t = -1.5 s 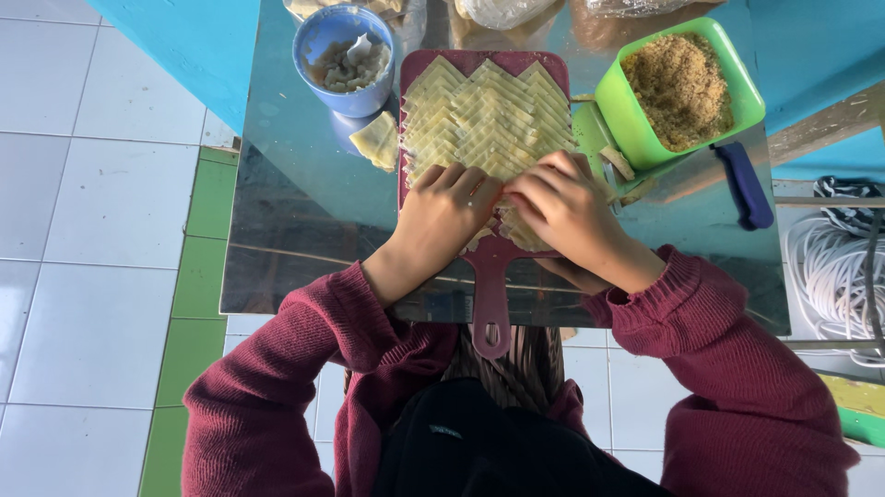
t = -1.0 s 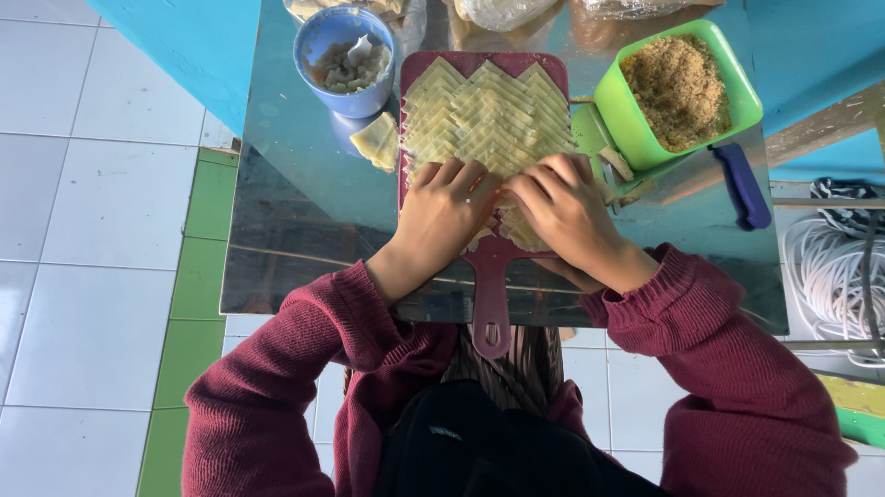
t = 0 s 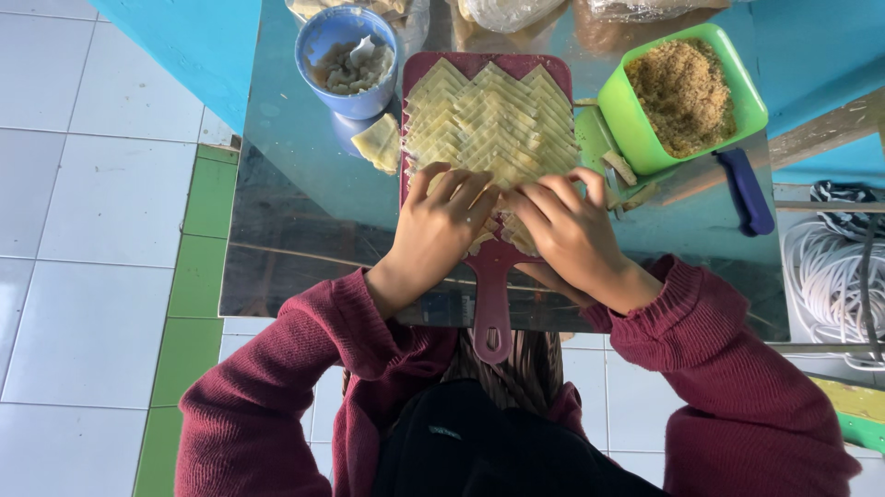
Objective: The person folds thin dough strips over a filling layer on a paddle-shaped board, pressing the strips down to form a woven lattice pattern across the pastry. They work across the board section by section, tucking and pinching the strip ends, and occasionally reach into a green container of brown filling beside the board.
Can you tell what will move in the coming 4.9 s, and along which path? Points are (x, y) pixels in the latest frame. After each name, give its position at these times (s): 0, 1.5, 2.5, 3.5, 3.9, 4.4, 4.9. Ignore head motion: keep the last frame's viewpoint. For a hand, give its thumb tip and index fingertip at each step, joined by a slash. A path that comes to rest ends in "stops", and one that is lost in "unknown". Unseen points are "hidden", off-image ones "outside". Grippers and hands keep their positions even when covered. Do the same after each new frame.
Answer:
thin dough wrapper: (501, 199) (611, 170) stops
left hand: (485, 213)/(491, 187) (473, 193)/(465, 173) (494, 206)/(459, 182) (483, 194)/(468, 179) (496, 200)/(490, 186) (495, 213)/(486, 191) (487, 188)/(483, 180)
right hand: (519, 224)/(513, 193) (674, 124)/(672, 124) (506, 201)/(498, 185) (529, 190)/(538, 183) (522, 188)/(522, 175) (527, 207)/(507, 193) (506, 201)/(512, 188)

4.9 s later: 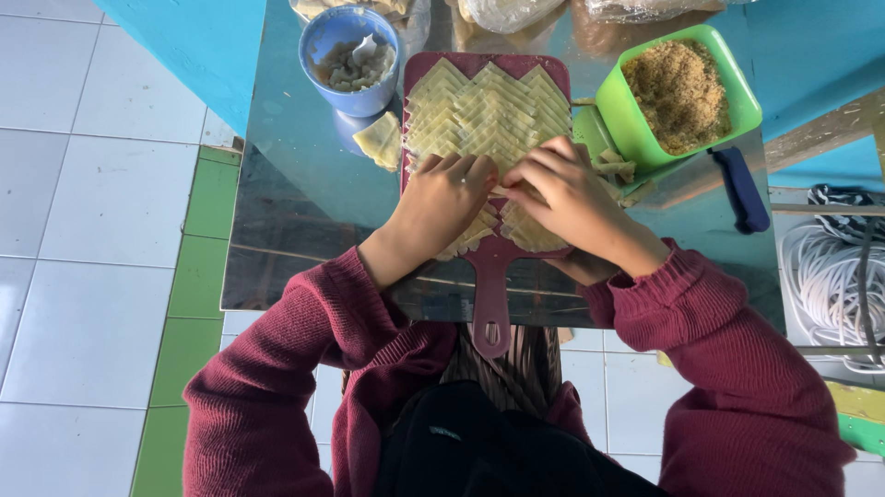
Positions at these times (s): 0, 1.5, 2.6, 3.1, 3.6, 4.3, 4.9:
thin dough wrapper: (498, 186) (502, 177) hidden (590, 126) stops
left hand: (488, 185)/(484, 177) (486, 185)/(488, 168) (473, 171)/(476, 128) (472, 175)/(465, 149) (477, 186)/(458, 162) (479, 185)/(452, 169) (498, 176)/(487, 164)
right hand: (507, 198)/(512, 185) (510, 184)/(510, 171) (648, 136)/(638, 122) (664, 119)/(667, 124) (528, 145)/(532, 145) (515, 177)/(520, 174) (534, 178)/(538, 169)

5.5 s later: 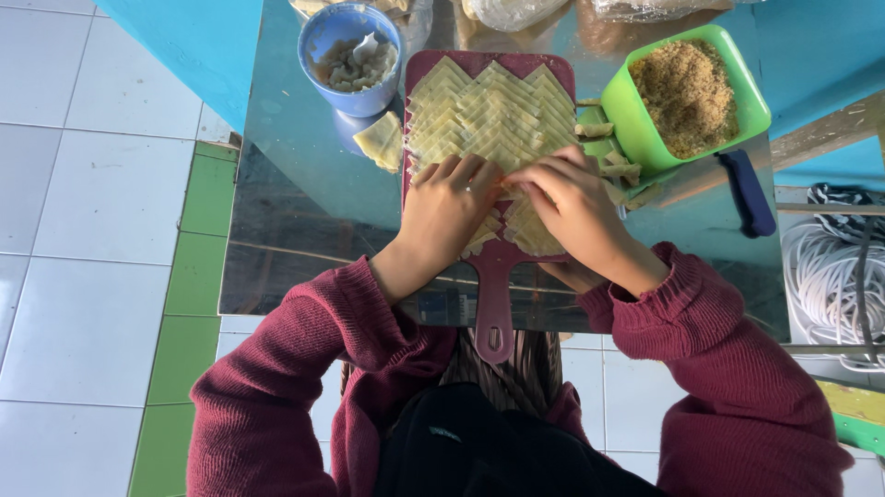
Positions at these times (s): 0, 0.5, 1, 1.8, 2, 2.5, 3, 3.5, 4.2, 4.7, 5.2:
thin dough wrapper: (503, 188) (505, 185) (501, 173) (506, 170) (506, 170) (505, 167) (499, 145) (599, 148) stops
left hand: (497, 191)/(491, 176) (481, 190)/(491, 178) (497, 174)/(490, 163) (493, 173)/(491, 163) (486, 176)/(494, 160) (483, 174)/(490, 155) (482, 168)/(483, 123) (478, 169)/(473, 136) (477, 177)/(458, 150) (479, 184)/(457, 154) (485, 182)/(460, 154)
right hand: (522, 191)/(513, 181) (507, 213)/(514, 184) (508, 176)/(510, 165) (514, 174)/(517, 165) (516, 169)/(516, 162) (513, 169)/(516, 161) (516, 161)/(508, 136) (651, 127)/(643, 114) (691, 101)/(680, 106) (492, 173)/(492, 160) (508, 171)/(515, 165)

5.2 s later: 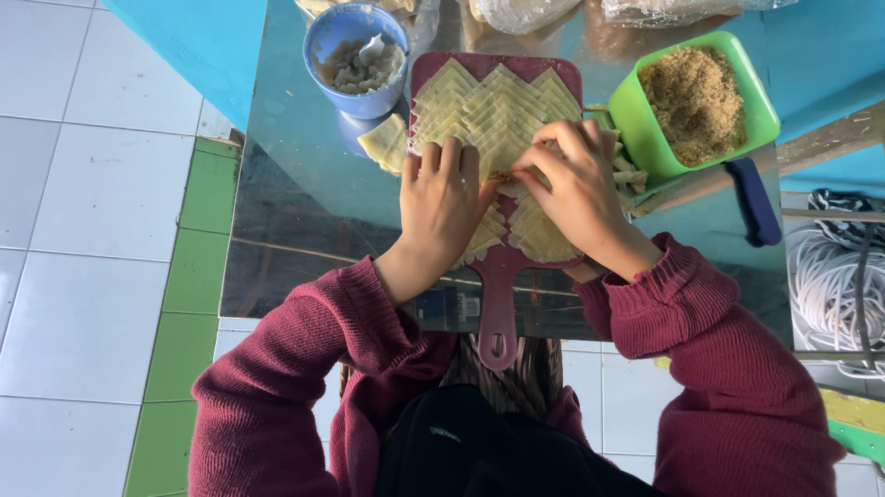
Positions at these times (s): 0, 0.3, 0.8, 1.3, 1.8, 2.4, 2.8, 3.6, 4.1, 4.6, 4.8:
left hand: (491, 185)/(468, 157) (493, 176)/(487, 158) (496, 185)/(496, 168) (508, 181)/(498, 164) (488, 191)/(497, 178) (485, 194)/(492, 183) (487, 185)/(495, 171) (502, 165)/(494, 159) (492, 172)/(495, 162) (494, 168)/(493, 159) (497, 159)/(493, 153)
right hand: (515, 175)/(522, 169) (517, 173)/(518, 165) (541, 177)/(553, 167) (528, 178)/(521, 167) (531, 176)/(522, 168) (526, 178)/(520, 169) (521, 183)/(514, 174) (514, 171)/(517, 161) (517, 176)/(518, 169) (518, 166)/(519, 162) (518, 161)/(520, 157)

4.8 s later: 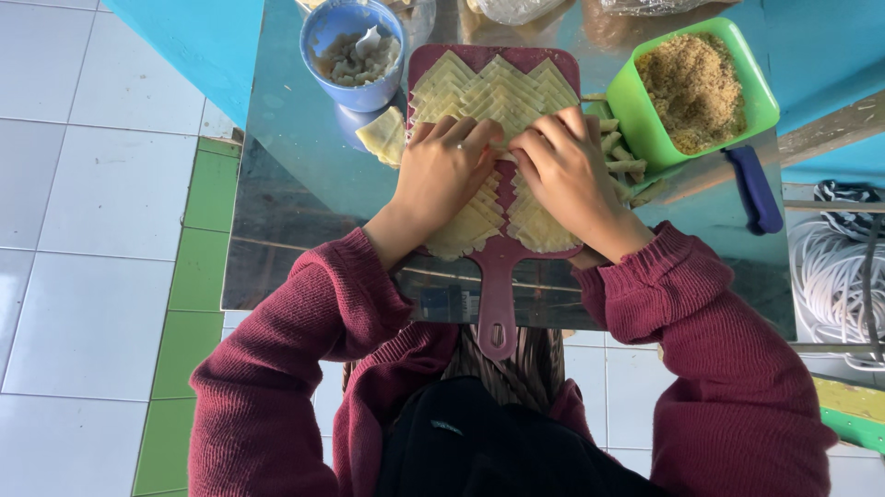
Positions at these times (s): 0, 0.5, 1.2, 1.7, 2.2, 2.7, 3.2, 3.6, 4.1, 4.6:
thin dough wrapper: (505, 150) (501, 155) (495, 156) (502, 157) (503, 156) (505, 134) (511, 115) (619, 150) (619, 150) hidden
left hand: (494, 152)/(490, 145) (488, 152)/(490, 145) (486, 153)/(491, 145) (495, 155)/(490, 147) (488, 156)/(490, 145) (482, 153)/(492, 118) (483, 157)/(488, 128) (479, 152)/(477, 135) (475, 151)/(468, 125) (475, 155)/(463, 125)
right hand: (515, 153)/(517, 149) (506, 168)/(514, 153) (504, 156)/(516, 150) (510, 163)/(516, 147) (513, 149)/(515, 144) (524, 148)/(511, 129) (513, 121)/(517, 110) (679, 109)/(675, 98) (684, 107)/(684, 111) (585, 102)/(582, 103)

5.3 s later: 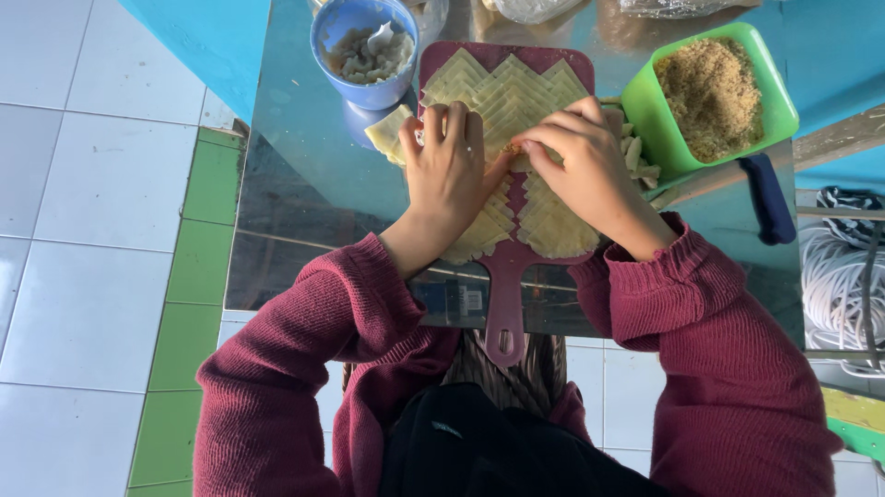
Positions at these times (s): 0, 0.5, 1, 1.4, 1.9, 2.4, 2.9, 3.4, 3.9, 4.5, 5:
left hand: (507, 157)/(468, 117) (501, 158)/(470, 124) (496, 147)/(490, 135) (481, 147)/(486, 133) (477, 151)/(482, 141) (504, 149)/(493, 125) (507, 154)/(503, 144) (497, 162)/(504, 147) (496, 154)/(499, 144) (511, 150)/(503, 138) (507, 146)/(504, 137)
right hand: (524, 148)/(519, 139) (522, 146)/(520, 142) (526, 147)/(528, 139) (559, 148)/(558, 142) (544, 155)/(560, 147) (534, 152)/(531, 142) (523, 162)/(531, 154) (525, 163)/(525, 157) (511, 180)/(531, 154) (520, 155)/(528, 142) (524, 153)/(527, 146)

